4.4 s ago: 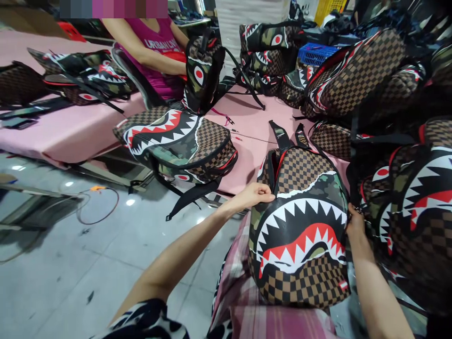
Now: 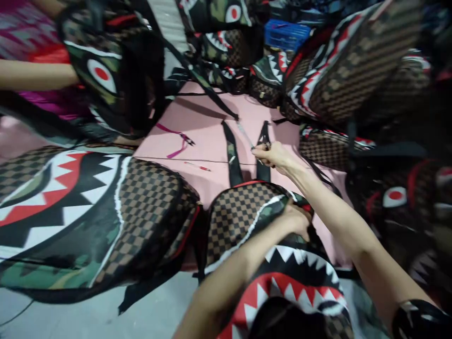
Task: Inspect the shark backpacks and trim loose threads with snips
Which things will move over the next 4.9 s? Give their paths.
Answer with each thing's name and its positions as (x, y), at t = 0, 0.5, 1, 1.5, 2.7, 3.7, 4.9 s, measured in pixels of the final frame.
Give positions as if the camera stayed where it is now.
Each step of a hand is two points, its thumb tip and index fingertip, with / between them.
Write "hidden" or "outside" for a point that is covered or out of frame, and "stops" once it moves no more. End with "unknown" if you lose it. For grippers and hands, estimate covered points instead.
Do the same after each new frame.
checkered camo shark backpack: (272, 268) outside outside outside outside outside outside
clear pen: (246, 137) outside outside outside outside outside outside
left hand: (312, 242)/(307, 229) outside outside outside outside outside outside
right hand: (250, 153)/(256, 159) outside outside outside outside outside outside

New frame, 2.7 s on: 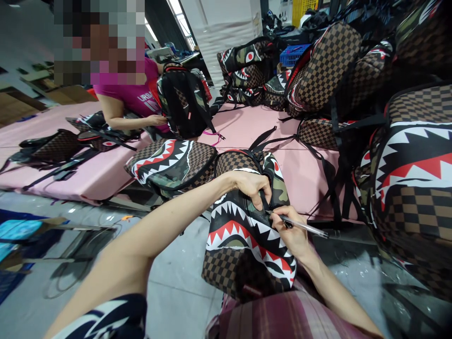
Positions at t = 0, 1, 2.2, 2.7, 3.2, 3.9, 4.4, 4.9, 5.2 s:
checkered camo shark backpack: (249, 231) (249, 231) (249, 226) (253, 215) (255, 190) (273, 220) (307, 260) (287, 263) (290, 263)
clear pen: (301, 225) (300, 223) (301, 213) (242, 158) (221, 140) (227, 151) stops
small metal thread snips: hidden hidden hidden hidden hidden (301, 175) (324, 206) (301, 242) (313, 273)
left hand: (260, 211)/(265, 209) (260, 210)/(266, 208) (264, 206)/(270, 205) (226, 177)/(229, 174) (223, 190)/(226, 189) (258, 194)/(254, 194) (315, 189)/(319, 196) (292, 212)/(297, 207) (288, 245)/(288, 231)

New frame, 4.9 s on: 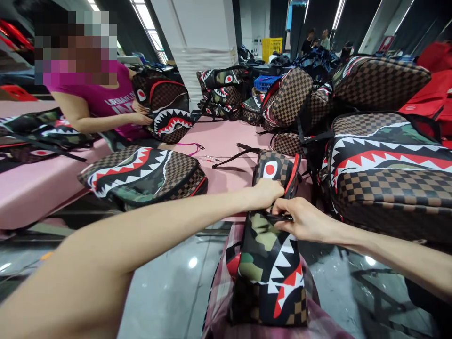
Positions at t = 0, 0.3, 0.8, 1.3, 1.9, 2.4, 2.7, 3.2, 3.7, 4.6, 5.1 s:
checkered camo shark backpack: (274, 240) (277, 235) (270, 223) (271, 225) (268, 224) (264, 221) (265, 221) (264, 222) (257, 221) (263, 219) (262, 220)
small metal thread snips: (284, 217) (294, 239) hidden hidden hidden hidden hidden hidden hidden hidden hidden
left hand: (275, 202)/(278, 198) (274, 221)/(273, 211) (258, 239)/(254, 244) (268, 225)/(262, 226) (264, 221)/(257, 224) (257, 225)/(255, 231) (261, 224)/(259, 230) (256, 228)/(254, 236) (247, 231)/(251, 234) (245, 233)/(252, 230) (244, 233)/(252, 231)
right hand: (278, 224)/(275, 220) (294, 239)/(285, 228) (287, 253)/(275, 254) (279, 255)/(271, 260) (279, 249)/(273, 255) (278, 245)/(270, 251) (279, 246)/(273, 252) (282, 233)/(270, 232) (263, 208)/(263, 211) (265, 222)/(265, 225) (256, 215)/(259, 221)

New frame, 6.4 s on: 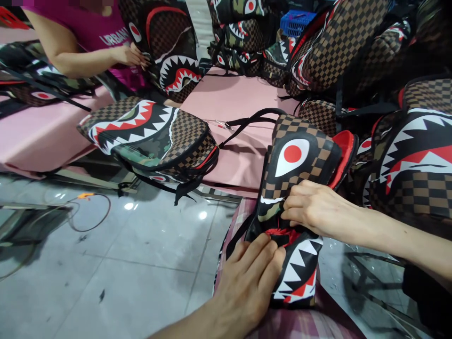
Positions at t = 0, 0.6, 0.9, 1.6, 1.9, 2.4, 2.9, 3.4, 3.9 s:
checkered camo shark backpack: (291, 212) (288, 211) (288, 210) (289, 211) (288, 211) (290, 212) (284, 217) (290, 223) (292, 218)
left hand: (273, 268)/(284, 252) (263, 271)/(282, 259) (264, 269)/(284, 258) (270, 271)/(285, 259) (272, 271)/(285, 259) (271, 272)/(286, 260) (278, 237)/(283, 240) (282, 224)/(280, 234) (276, 231)/(287, 243)
right hand: (288, 218)/(287, 222) (282, 214)/(284, 219) (277, 216)/(286, 221) (276, 222)/(288, 223) (275, 221)/(287, 223) (278, 218)/(288, 222) (302, 238)/(304, 242) (312, 241)/(310, 243) (314, 233)/(308, 237)

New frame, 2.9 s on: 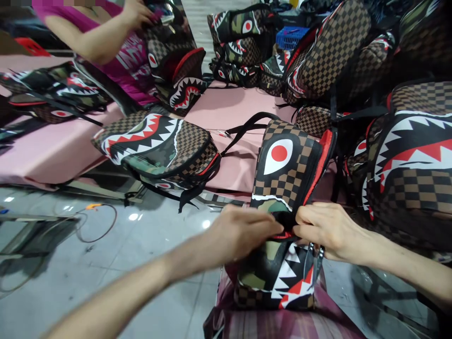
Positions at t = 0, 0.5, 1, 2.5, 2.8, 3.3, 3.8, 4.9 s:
small metal thread snips: (315, 249) (321, 247) (318, 241) hidden hidden hidden hidden (285, 206)
left hand: (275, 233)/(279, 236) (280, 222)/(278, 231) (273, 227)/(283, 239) (278, 246)/(287, 241) (279, 246)/(289, 241) stops
right hand: (299, 234)/(301, 239) (307, 237)/(307, 239) (310, 229)/(304, 234) (286, 200)/(289, 204) (291, 200)/(295, 207) stops

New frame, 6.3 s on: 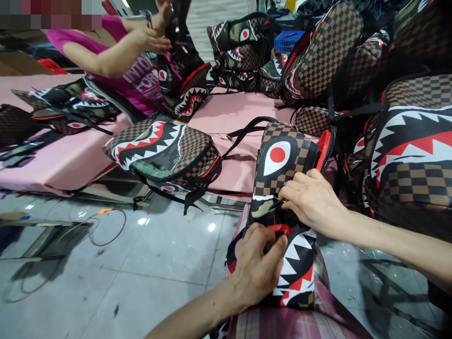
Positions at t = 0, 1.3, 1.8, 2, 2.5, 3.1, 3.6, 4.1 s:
checkered camo shark backpack: (282, 215) (283, 216) (285, 220) (283, 223) (280, 223) (282, 219) (285, 221) (333, 140)
small metal thread snips: (280, 203) (274, 205) (282, 203) (284, 204) (272, 210) (376, 220) (309, 239) hidden
left hand: (274, 245)/(286, 239) (278, 246)/(287, 240) (277, 249)/(294, 242) (277, 250)/(293, 241) (271, 248)/(287, 239) (269, 235)/(288, 230) (270, 223)/(269, 224) (273, 254)/(281, 257)
right hand: (286, 199)/(287, 202) (277, 203)/(281, 203) (291, 201)/(276, 198) (292, 204)/(288, 209) (277, 211)/(270, 216) (372, 221)/(353, 218) (309, 225)/(299, 230) (316, 253)/(315, 256)

